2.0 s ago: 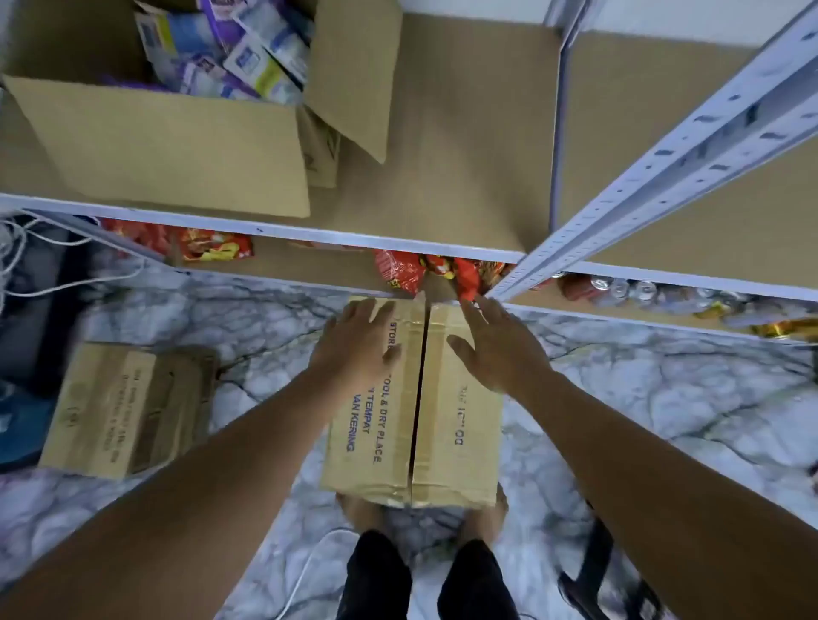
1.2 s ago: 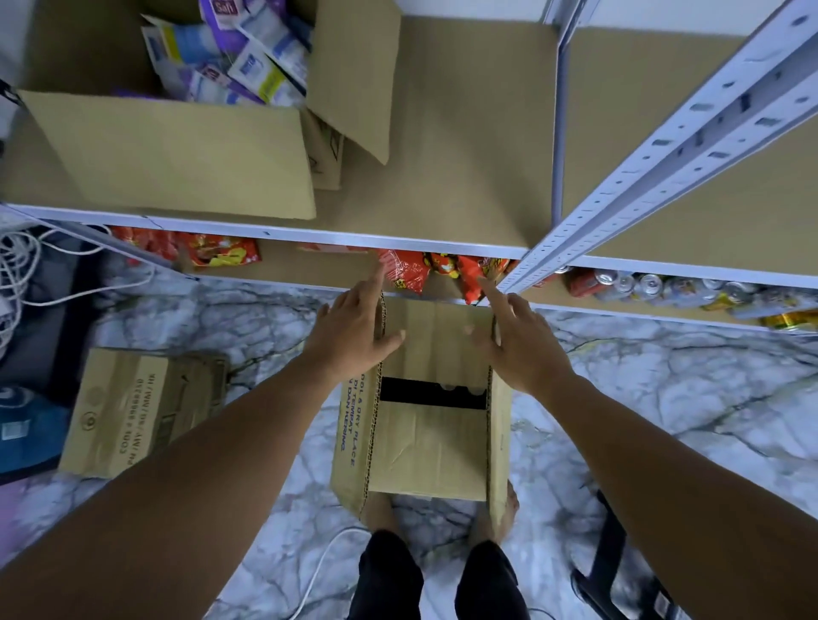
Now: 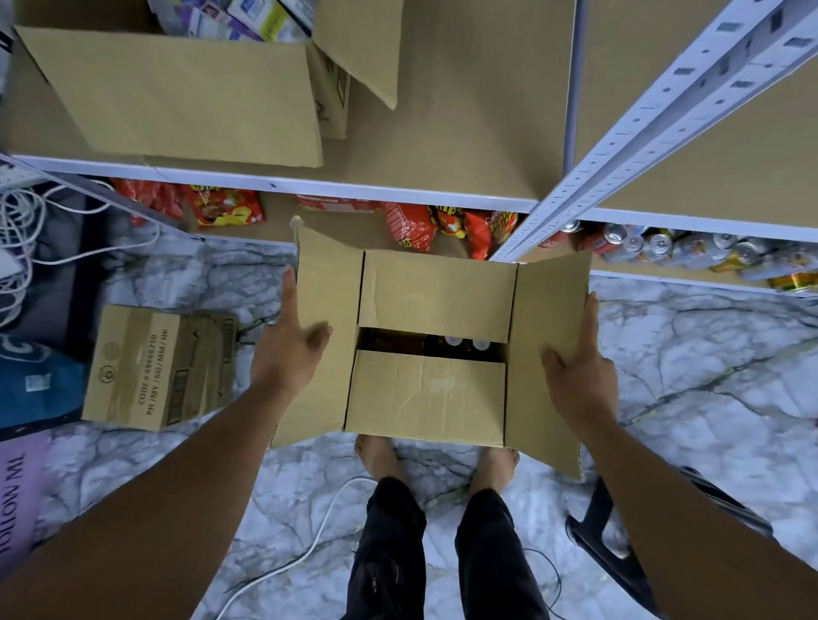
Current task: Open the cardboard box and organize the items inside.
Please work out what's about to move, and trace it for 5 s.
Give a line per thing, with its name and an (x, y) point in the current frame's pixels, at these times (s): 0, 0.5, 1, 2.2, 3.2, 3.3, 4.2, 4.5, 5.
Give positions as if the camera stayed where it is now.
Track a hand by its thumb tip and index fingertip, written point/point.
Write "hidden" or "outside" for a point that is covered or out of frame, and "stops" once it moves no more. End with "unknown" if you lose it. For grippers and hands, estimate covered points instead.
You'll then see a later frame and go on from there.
cardboard box of orange bottles: (431, 346) (432, 348) (434, 352) (614, 452) (783, 405) (785, 405) (774, 394) (780, 394) (784, 393)
left hand: (327, 324)/(279, 270) (329, 329)/(285, 266) (328, 328)/(284, 278) (479, 396)/(459, 326) (720, 325)/(764, 271) (732, 324)/(783, 276) (764, 313)/outside (773, 311)/outside (774, 307)/outside
right hand: (552, 345)/(600, 295) (549, 351)/(599, 294) (552, 352)/(588, 303) (757, 467)/(810, 398) outside outside (793, 484)/outside (801, 484)/outside (797, 480)/outside

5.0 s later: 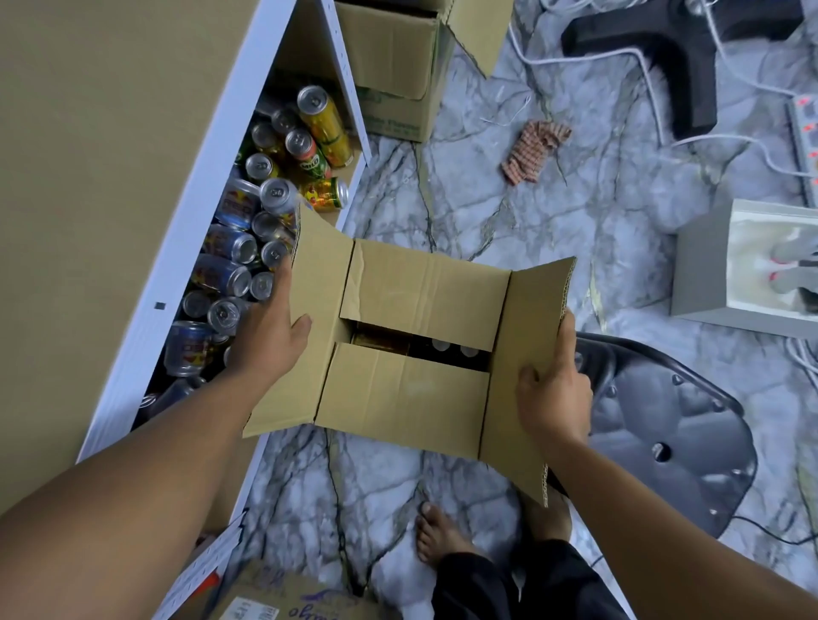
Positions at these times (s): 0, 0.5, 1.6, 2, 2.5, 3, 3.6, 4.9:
cardboard box of orange bottles: (417, 348) (417, 348) (417, 349) (419, 348) (423, 349) (410, 347) (400, 342) (411, 354)
left hand: (306, 316)/(282, 253) (307, 316)/(281, 253) (315, 309)/(253, 268) (343, 317)/(299, 278) (350, 305)/(335, 282) (323, 306)/(316, 291) (336, 301)/(328, 272) (347, 411)/(327, 397)
right hand: (535, 370)/(569, 307) (539, 371)/(583, 313) (513, 351)/(570, 316) (504, 340)/(568, 308) (452, 344)/(519, 297) (455, 329)/(511, 290) (455, 323)/(499, 288) (450, 367)/(465, 338)

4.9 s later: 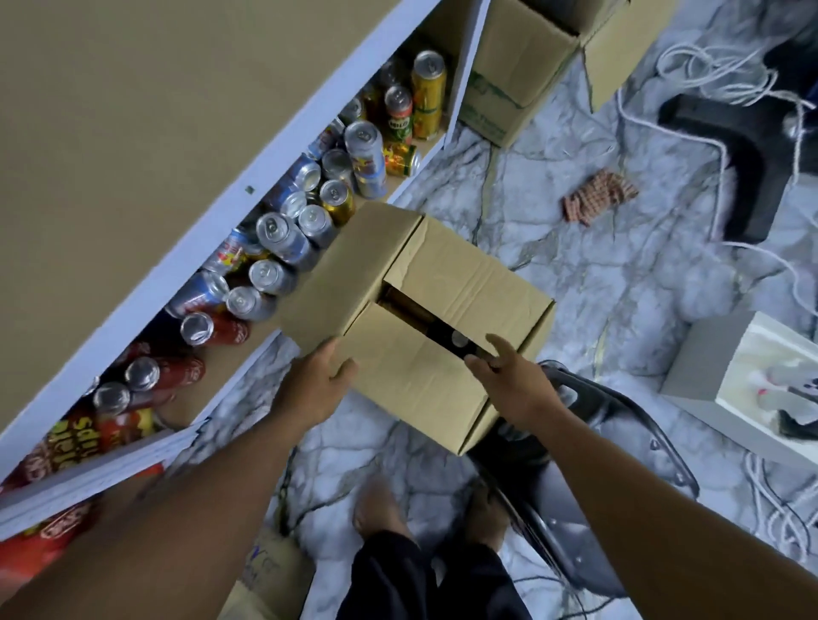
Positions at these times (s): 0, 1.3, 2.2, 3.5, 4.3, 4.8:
left hand: (359, 358)/(340, 340) (395, 329)/(338, 323) (398, 326)/(336, 316) (384, 368)/(322, 405) (347, 352)/(311, 363) (352, 343)/(284, 353)
right hand: (469, 354)/(488, 335) (414, 304)/(399, 259) (425, 314)/(394, 250) (465, 268)/(467, 211) (437, 267)/(439, 234) (423, 264)/(421, 206)

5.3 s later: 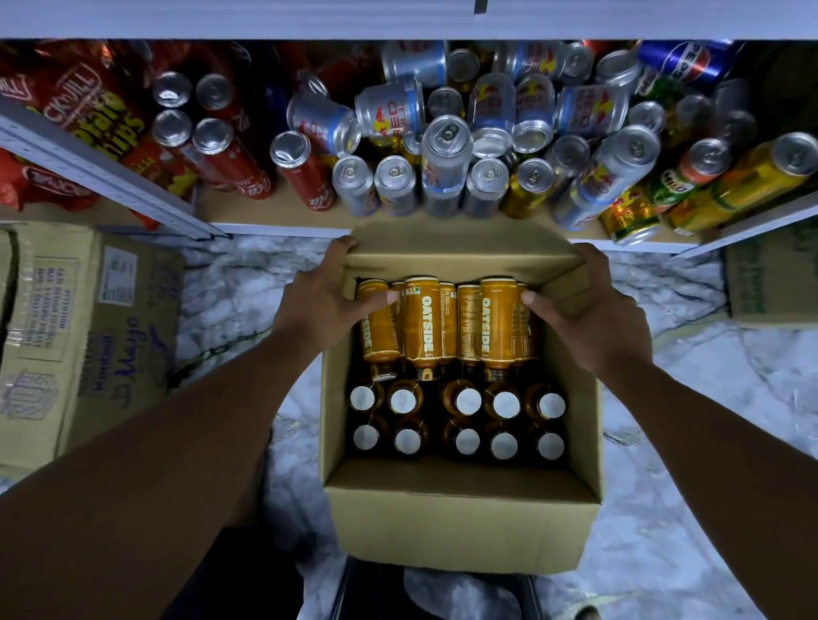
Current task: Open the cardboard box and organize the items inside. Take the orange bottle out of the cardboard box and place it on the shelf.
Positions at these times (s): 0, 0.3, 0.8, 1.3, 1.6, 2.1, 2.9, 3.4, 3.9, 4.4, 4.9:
cardboard box of orange bottles: (460, 381) (459, 381) (460, 364) stops
orange Oatside bottle: (423, 323) (423, 323) (423, 323) (423, 323) (423, 323) (423, 323) (429, 294) (428, 303) (421, 293) hidden hidden
orange Oatside bottle: (500, 325) (500, 325) (500, 325) (500, 325) (500, 325) (500, 325) (500, 299) (513, 307) (531, 313) hidden hidden
left hand: (393, 292)/(355, 241) (393, 280)/(355, 265) (380, 239)/(357, 221) (383, 298)/(327, 244) (372, 347)/(317, 301) (425, 328)/(385, 274) (442, 317)/(403, 271) (441, 321)/(406, 274) (454, 287)/(414, 238) unknown
right hand: (528, 291)/(576, 247) (529, 283)/(574, 256) (545, 250)/(576, 229) (563, 289)/(609, 251) (564, 345)/(604, 312) (529, 341)/(573, 299) (485, 322)/(537, 281) (503, 316)/(557, 280) (506, 302)/(554, 264) unknown

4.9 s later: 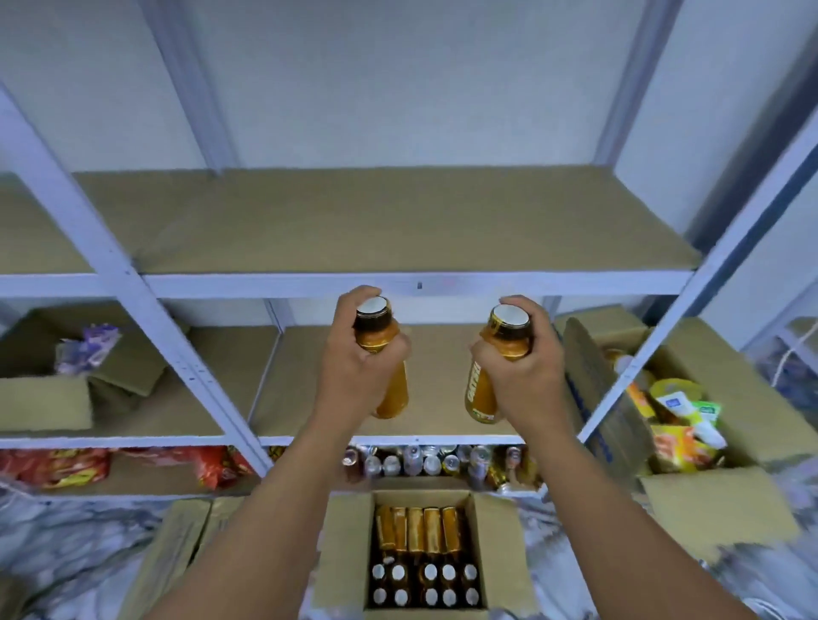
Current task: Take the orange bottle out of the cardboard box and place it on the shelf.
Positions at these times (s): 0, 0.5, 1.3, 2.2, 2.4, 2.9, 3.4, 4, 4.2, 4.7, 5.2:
orange Oatside bottle: (381, 357) (298, 203) (300, 195) (304, 198) (305, 199) (302, 197) (304, 199) (324, 197) (324, 199) (325, 198) (292, 178)
orange Oatside bottle: (496, 362) (423, 194) (376, 191) (381, 194) (383, 196) (383, 195) (383, 198) (365, 202) (362, 200) (359, 194) (326, 178)
left hand: (403, 334)/(383, 298) (326, 183)/(297, 133) (324, 184)/(297, 149) (334, 225)/(273, 173) (333, 227)/(275, 176) (330, 225)/(258, 169) (330, 230)/(264, 170) (341, 233)/(293, 163) (341, 232)/(291, 162) (334, 208)/(317, 149) (303, 186)/(287, 137)
right hand: (473, 342)/(498, 308) (404, 175)/(423, 126) (360, 185)/(372, 150) (356, 224)/(405, 169) (359, 224)/(406, 173) (364, 221)/(415, 169) (371, 224)/(410, 174) (355, 230)/(386, 176) (352, 226)/(390, 170) (356, 201)/(362, 145) (321, 181)/(330, 133)

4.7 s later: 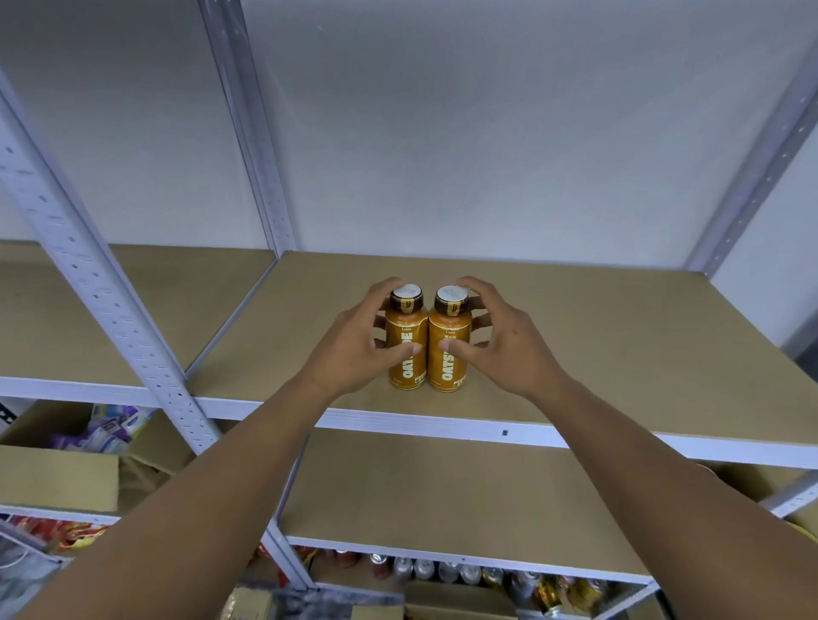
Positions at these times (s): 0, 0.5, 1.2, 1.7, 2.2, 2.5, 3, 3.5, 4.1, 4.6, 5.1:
orange Oatside bottle: (408, 337) (370, 303) (327, 249) (324, 235) (322, 234) (321, 233) (321, 232) (319, 232) (319, 232) (319, 232) hidden
orange Oatside bottle: (449, 339) (406, 303) (354, 248) (349, 235) (347, 233) (346, 232) (346, 231) (347, 232) (347, 232) (347, 232) hidden
left hand: (416, 346)/(403, 280) (378, 307)/(366, 253) (333, 250)/(318, 205) (329, 236)/(315, 194) (327, 234)/(312, 193) (324, 234)/(312, 193) (325, 234)/(311, 192) (331, 264)/(283, 214) (373, 347)/(363, 343) (420, 501)/(403, 462) outside
right hand: (443, 342)/(455, 281) (398, 304)/(412, 252) (348, 248)/(358, 206) (343, 234)/(353, 196) (343, 230)/(352, 193) (342, 230)/(351, 192) (341, 229)/(351, 192) (344, 248)/(383, 207) (389, 349)/(396, 328) (467, 496)/(465, 451) outside

